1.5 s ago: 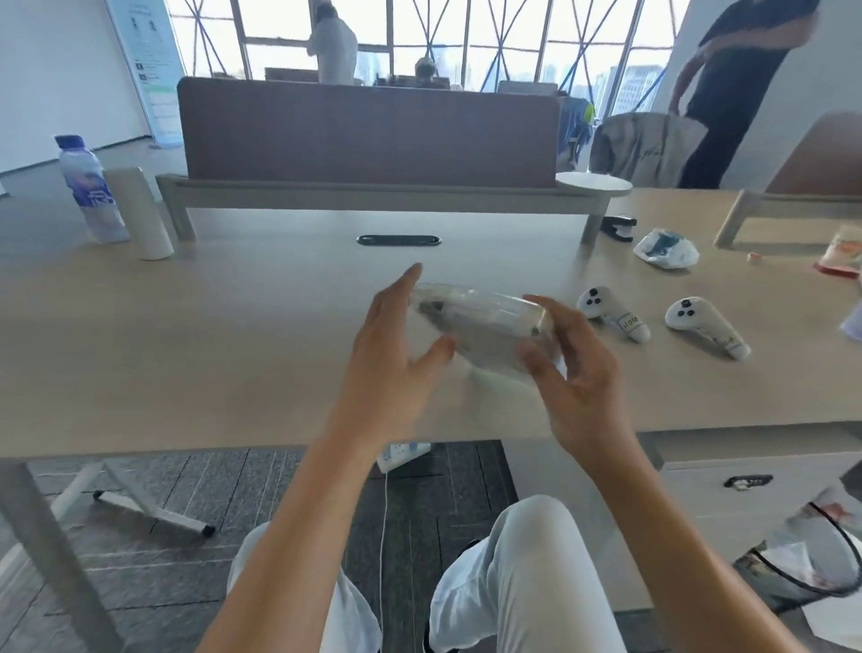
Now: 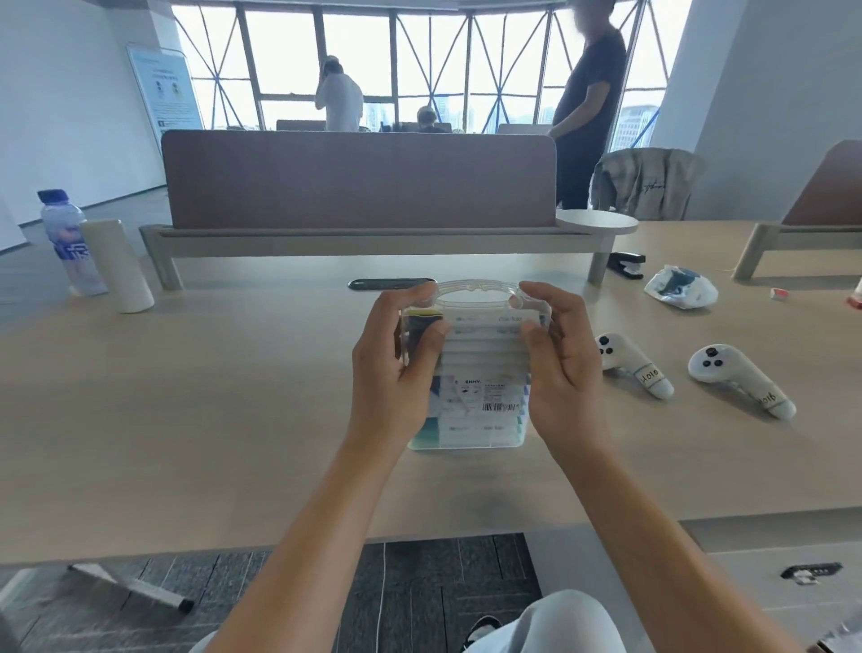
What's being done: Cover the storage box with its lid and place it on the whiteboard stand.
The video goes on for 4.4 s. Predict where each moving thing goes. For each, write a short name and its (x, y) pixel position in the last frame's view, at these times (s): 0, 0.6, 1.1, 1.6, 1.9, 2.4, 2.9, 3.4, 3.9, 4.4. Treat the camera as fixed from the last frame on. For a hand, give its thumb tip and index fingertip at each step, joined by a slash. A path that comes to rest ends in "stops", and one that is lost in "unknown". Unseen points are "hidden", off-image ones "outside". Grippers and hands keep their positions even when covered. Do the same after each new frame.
clear plastic marker case: (473, 366) (475, 373) (374, 398) outside outside hidden hidden outside outside hidden
left hand: (436, 322)/(430, 292) (443, 383)/(427, 350) (328, 400)/(302, 342) outside unknown
right hand: (533, 323)/(524, 295) (511, 336)/(536, 282) (424, 388)/(442, 355) (52, 445)/(109, 399) outside unknown

